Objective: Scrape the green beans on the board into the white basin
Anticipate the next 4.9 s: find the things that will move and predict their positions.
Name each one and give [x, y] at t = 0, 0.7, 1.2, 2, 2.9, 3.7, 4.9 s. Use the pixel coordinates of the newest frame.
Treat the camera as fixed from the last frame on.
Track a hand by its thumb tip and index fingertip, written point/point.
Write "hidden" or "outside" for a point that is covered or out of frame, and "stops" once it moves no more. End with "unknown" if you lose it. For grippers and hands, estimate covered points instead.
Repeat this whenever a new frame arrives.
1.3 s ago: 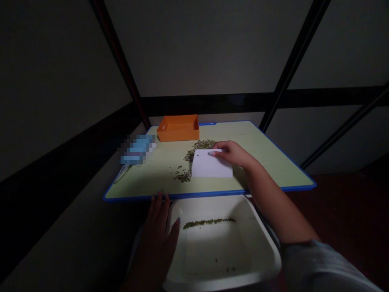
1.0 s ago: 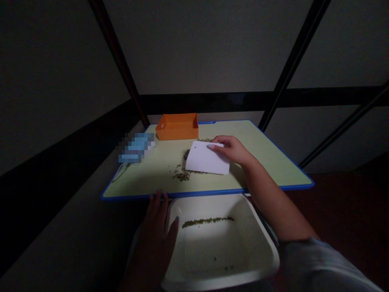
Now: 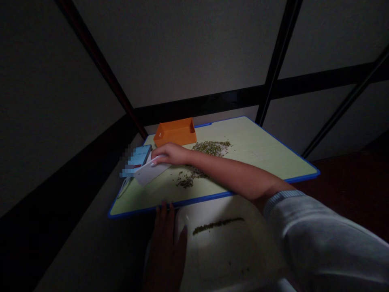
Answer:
white plastic scraper: [152, 170] [163, 179] [176, 178] [177, 179] [184, 176] [175, 173] [179, 167]
left hand: [180, 227]/[171, 207] [177, 227]/[158, 208] [177, 228]/[161, 207] stops
right hand: [152, 165]/[154, 164] [168, 172]/[170, 171] [181, 171]/[180, 170] [179, 170]/[183, 170] [187, 169]/[192, 166] [177, 165]/[180, 165] [175, 155]/[182, 157]

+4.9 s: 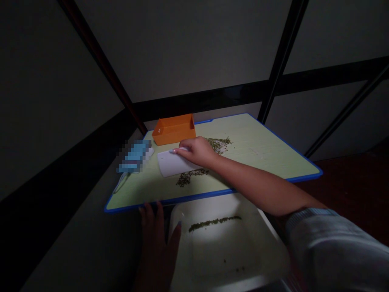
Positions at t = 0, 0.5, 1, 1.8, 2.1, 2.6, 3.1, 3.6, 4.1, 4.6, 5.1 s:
white plastic scraper: [176, 163] [185, 155] [186, 163] [187, 163] [187, 161] [186, 161] [186, 162] [187, 163] [185, 163] [184, 173] [185, 173]
right hand: [172, 152]/[180, 153] [182, 143]/[187, 147] [181, 154]/[172, 150] [185, 159]/[171, 149] [184, 157]/[172, 147] [184, 157]/[173, 147] [184, 156]/[175, 147] [184, 156]/[175, 147] [182, 155]/[173, 146] [180, 163]/[167, 159] [184, 166]/[171, 165]

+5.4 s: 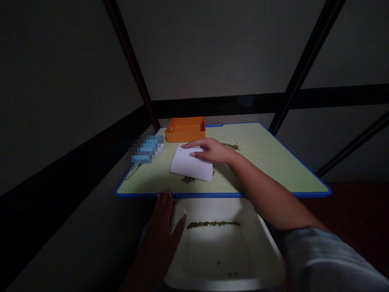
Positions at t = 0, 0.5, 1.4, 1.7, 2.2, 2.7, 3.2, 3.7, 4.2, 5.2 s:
left hand: [182, 217]/[170, 195] [182, 216]/[171, 196] [181, 216]/[172, 196] [181, 216]/[172, 195] [182, 216]/[173, 196] [178, 217]/[172, 196] [174, 218]/[169, 196] [173, 216]/[166, 195] [178, 217]/[170, 195] [180, 217]/[170, 194]
right hand: [192, 154]/[181, 148] [191, 159]/[183, 150] [192, 156]/[185, 149] [192, 155]/[185, 148] [189, 160]/[181, 152] [188, 159]/[180, 152] [189, 158]/[182, 151] [188, 159]/[181, 152] [190, 158]/[183, 151] [190, 161]/[190, 159]

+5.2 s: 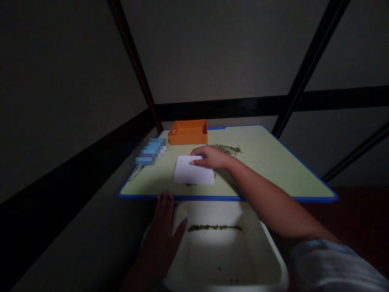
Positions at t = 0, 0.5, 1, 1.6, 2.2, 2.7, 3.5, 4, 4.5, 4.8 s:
white plastic scraper: [194, 170] [195, 170] [195, 169] [195, 170] [196, 168] [207, 171] [210, 167] [206, 170] stops
right hand: [192, 164]/[191, 162] [192, 163]/[194, 162] [193, 162]/[193, 162] [192, 162]/[192, 162] [193, 161]/[193, 160] [203, 163]/[201, 161] [205, 160]/[203, 159] [201, 164]/[200, 162] stops

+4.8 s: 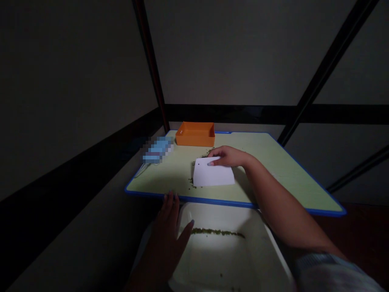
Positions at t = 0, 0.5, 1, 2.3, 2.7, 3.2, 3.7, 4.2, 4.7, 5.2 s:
white plastic scraper: [213, 172] [213, 172] [212, 172] [211, 172] [217, 169] [218, 170] [213, 170] [213, 170] [213, 169] [200, 174]
left hand: [186, 221]/[177, 196] [175, 224]/[179, 197] [182, 226]/[180, 204] [178, 216]/[174, 193] [175, 218]/[169, 193] [176, 216]/[174, 193] [175, 216]/[172, 194] [178, 218]/[173, 193] [181, 219]/[175, 193] [182, 220]/[169, 193]
right hand: [210, 166]/[208, 163] [210, 165]/[208, 163] [208, 166]/[208, 164] [209, 166]/[208, 164] [212, 163]/[211, 162] [215, 164]/[216, 163] [210, 163]/[214, 162] [211, 162]/[215, 162] [211, 161]/[214, 160] [197, 164]/[203, 165]

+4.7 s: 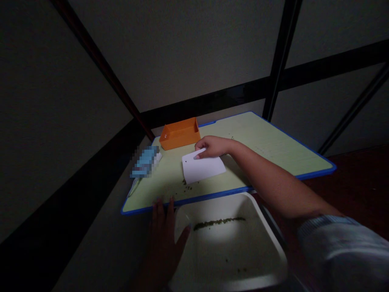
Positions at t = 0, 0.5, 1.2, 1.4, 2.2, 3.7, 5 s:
white plastic scraper: [202, 165] [189, 175] [190, 179] [192, 177] [188, 177] [188, 175] [158, 206]
left hand: [185, 224]/[172, 200] [186, 225]/[165, 203] [176, 229]/[166, 204] stops
right hand: [198, 159]/[202, 157] [184, 166]/[191, 165] [185, 168]/[192, 167] [188, 167]/[194, 168] [186, 168]/[190, 168] [184, 167]/[184, 167] [155, 192]/[152, 192]

